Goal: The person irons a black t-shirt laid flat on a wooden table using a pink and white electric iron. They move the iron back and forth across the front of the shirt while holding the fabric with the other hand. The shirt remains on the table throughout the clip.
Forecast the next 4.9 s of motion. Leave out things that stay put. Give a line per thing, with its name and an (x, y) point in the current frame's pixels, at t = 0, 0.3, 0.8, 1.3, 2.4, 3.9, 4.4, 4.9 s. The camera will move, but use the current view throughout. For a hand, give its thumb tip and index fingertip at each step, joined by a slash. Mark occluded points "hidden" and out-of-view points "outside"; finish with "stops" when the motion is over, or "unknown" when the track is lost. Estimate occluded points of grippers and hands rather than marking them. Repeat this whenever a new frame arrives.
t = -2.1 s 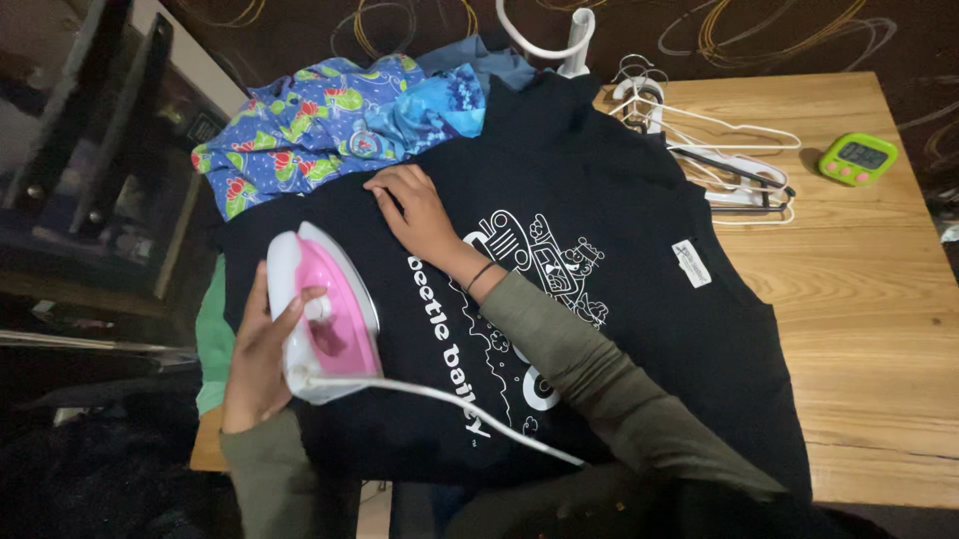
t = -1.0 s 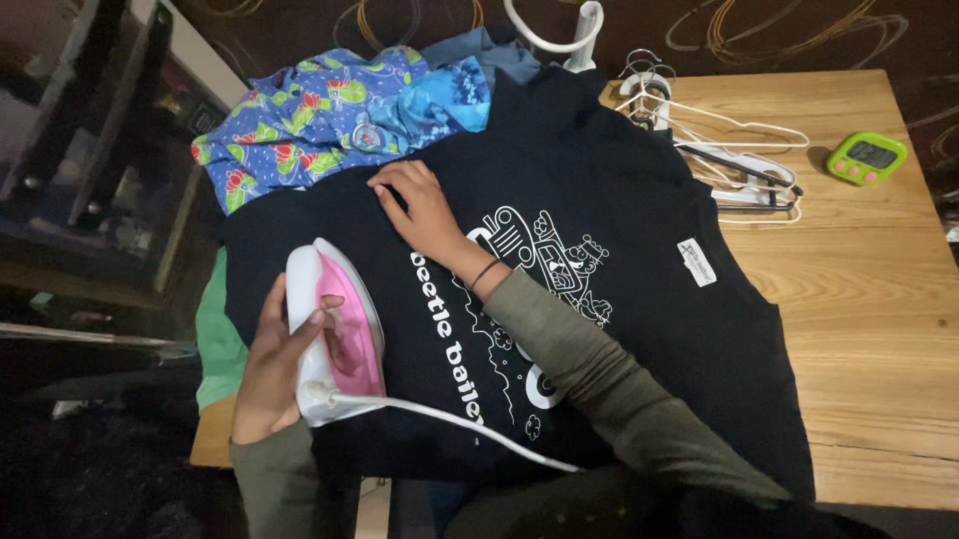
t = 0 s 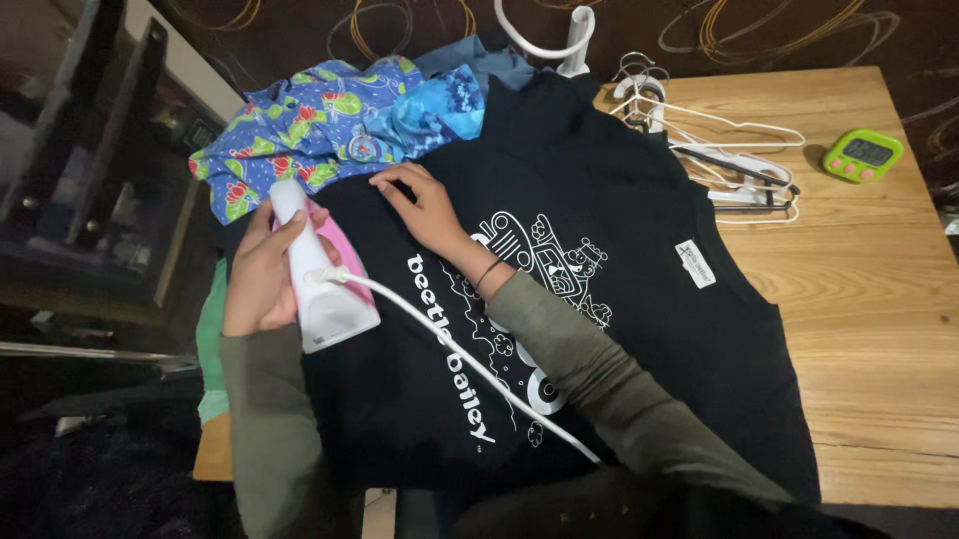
pink and white electric iron: (325, 269) (323, 276) (332, 282) (320, 285) (410, 328) (396, 297) (376, 274) (404, 259)
left hand: (298, 216)/(298, 199) (290, 237)/(284, 207) (273, 263)/(276, 240) (276, 261)/(244, 238) (269, 252)/(242, 230) (307, 257)/(289, 227) (303, 264)/(299, 232) (300, 263)/(296, 233)
right hand: (381, 188)/(375, 182) (382, 182)/(375, 178) (337, 215)/(330, 192) (289, 285)/(288, 228) (384, 301)/(383, 247) (377, 303)/(381, 231) (345, 260)/(336, 212) (388, 248)/(368, 195)

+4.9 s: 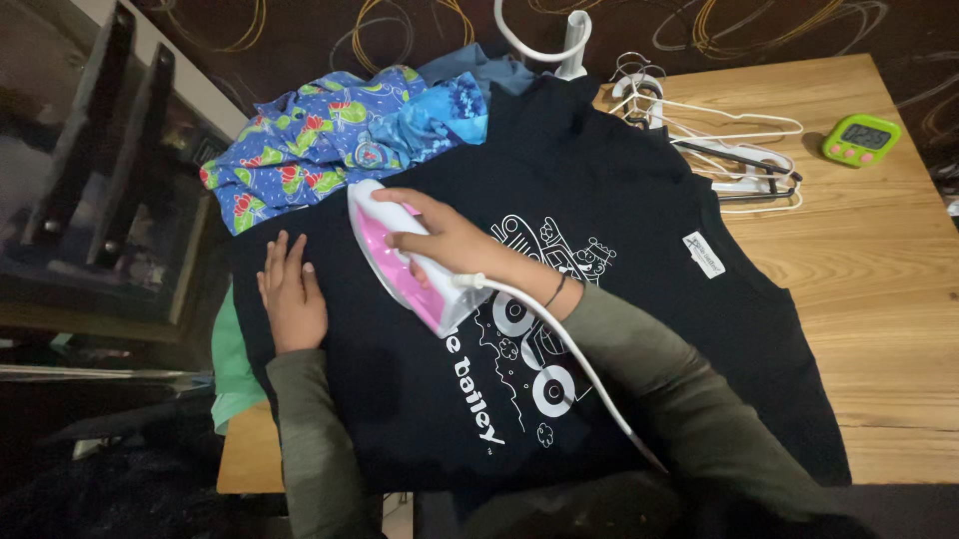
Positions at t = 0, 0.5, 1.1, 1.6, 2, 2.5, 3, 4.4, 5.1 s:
pink and white electric iron: (412, 259) (486, 223) (534, 203) (538, 197) (541, 197) (538, 194) (537, 197) (581, 206) (582, 208)
left hand: (308, 268)/(303, 239) (321, 261)/(303, 236) (349, 253)/(315, 209) (409, 192)/(342, 176) (344, 189)/(311, 160) (262, 208)/(219, 190) (461, 211)/(434, 167) stops
right hand: (396, 248)/(375, 196) (483, 208)/(470, 159) (524, 190)/(521, 142) (526, 183)/(523, 138) (526, 185)/(525, 134) (526, 184)/(522, 138) (527, 188)/(524, 143) (568, 193)/(566, 147) (570, 192)/(571, 148)

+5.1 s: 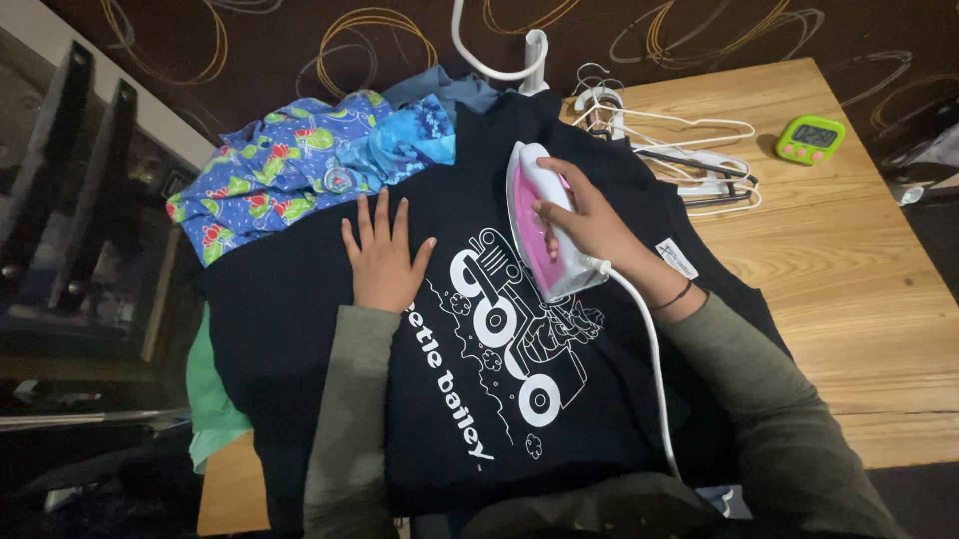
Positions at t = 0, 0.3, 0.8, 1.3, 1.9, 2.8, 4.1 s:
pink and white electric iron: (550, 225) (552, 225) (550, 223) (559, 225) (638, 199) (660, 187) (545, 266)
left hand: (432, 240)/(402, 200) (433, 241)/(403, 200) (432, 240)/(403, 201) (431, 240)/(403, 200) (433, 240)/(402, 201) (432, 242)/(397, 204) (376, 225)/(350, 190)
right hand: (537, 210)/(533, 167) (537, 211)/(536, 167) (538, 212)/(534, 166) (554, 216)/(544, 168) (639, 185)/(629, 141) (653, 171)/(652, 127) (566, 274)/(546, 215)

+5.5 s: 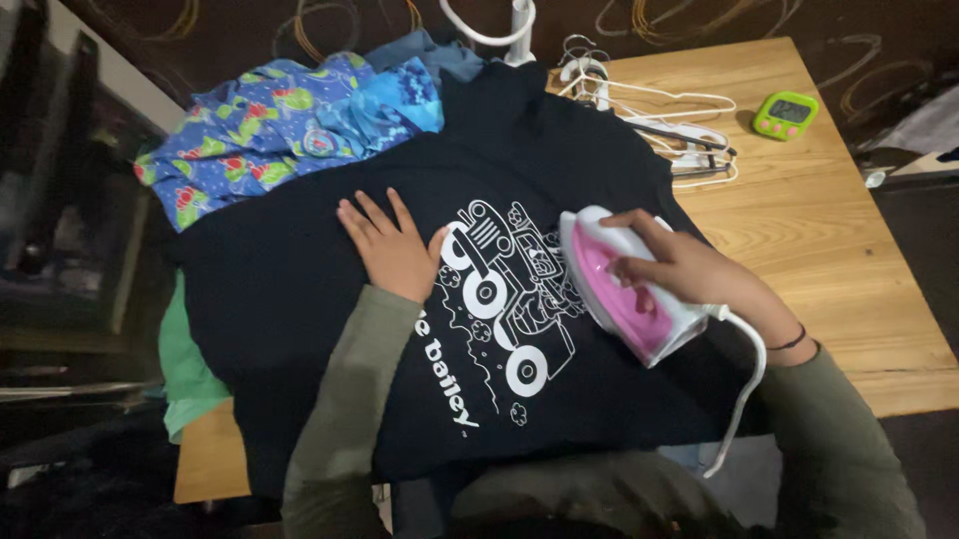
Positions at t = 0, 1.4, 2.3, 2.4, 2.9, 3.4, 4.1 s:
pink and white electric iron: (628, 286) (710, 287) (614, 376) (637, 366) (745, 334) (744, 331) (732, 316)
left hand: (443, 225)/(388, 189) (509, 275)/(478, 222) (475, 257)/(472, 231) stops
right hand: (621, 273)/(603, 233) (706, 267)/(698, 223) (598, 363)/(575, 305) (618, 353)/(603, 300) (751, 303)/(747, 262) (754, 299)/(755, 256) (755, 280)/(755, 246)

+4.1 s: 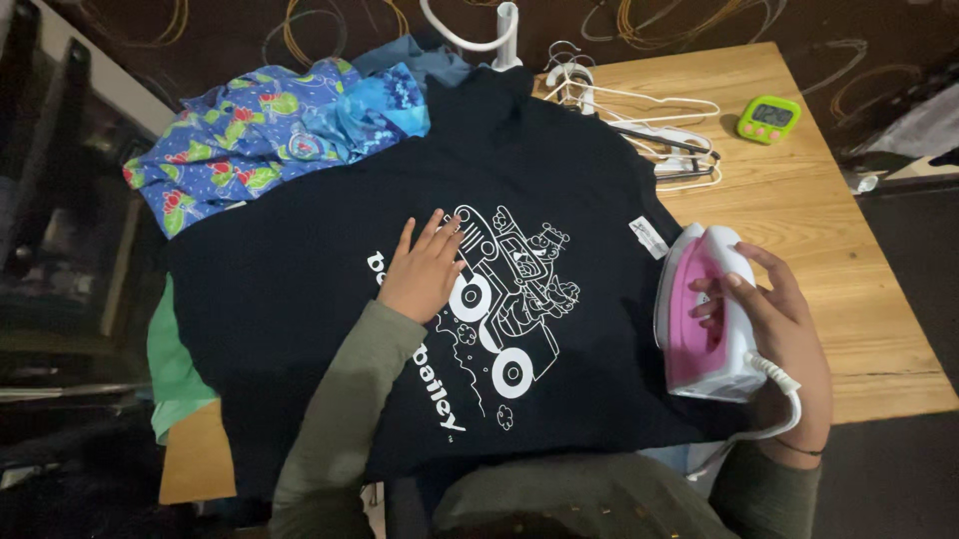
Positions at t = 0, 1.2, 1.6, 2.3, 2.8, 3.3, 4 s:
pink and white electric iron: (710, 314) (438, 392) (430, 397) (434, 392) (466, 360) (583, 285) (664, 280)
left hand: (464, 264)/(459, 234) (325, 211)/(335, 199) (317, 220)/(319, 205) (320, 218)/(322, 205) (320, 219)/(324, 205) (329, 217)/(328, 202) (550, 353)/(520, 296)
right hand: (732, 278)/(732, 246) (454, 442)/(387, 384) (425, 421)/(379, 379) (429, 402)/(388, 363) (467, 359)/(429, 326) (579, 261)/(559, 220) (664, 252)/(654, 214)

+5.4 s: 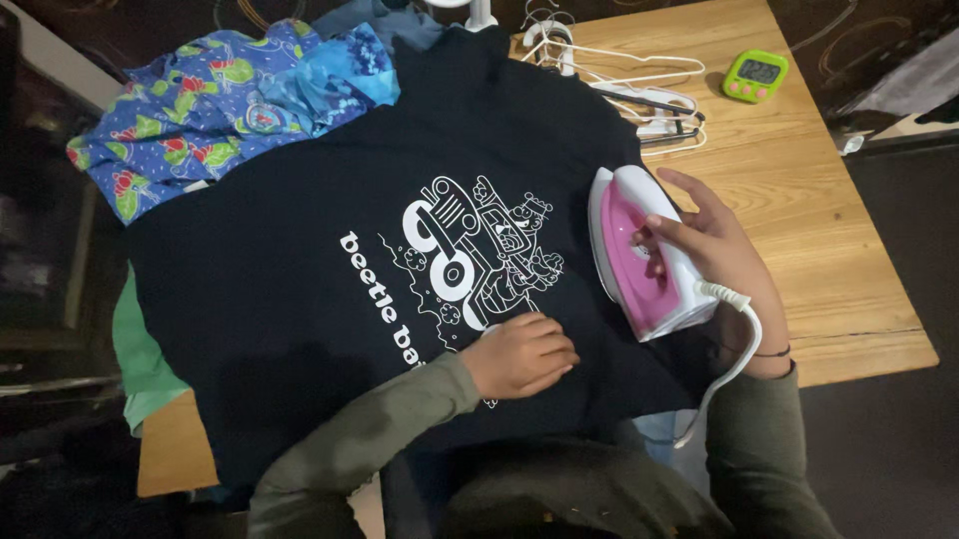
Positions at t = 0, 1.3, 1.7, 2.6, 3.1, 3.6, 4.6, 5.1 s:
pink and white electric iron: (649, 255) (782, 207) (762, 215) (698, 336) (669, 315) (665, 309) (654, 298) (650, 300)
left hand: (561, 374)/(570, 362) (690, 443)/(738, 416) (659, 273)/(669, 246) (587, 223)/(585, 184) (586, 221)/(584, 181) (533, 169)/(530, 145) (377, 45)/(349, 27) (374, 18)/outside
right hand: (653, 223)/(654, 176) (828, 226)/(850, 162) (796, 235)/(835, 174) (694, 308)/(696, 266) (669, 292)/(665, 246) (664, 286)/(657, 239) (655, 284)/(648, 234) (653, 285)/(647, 236)

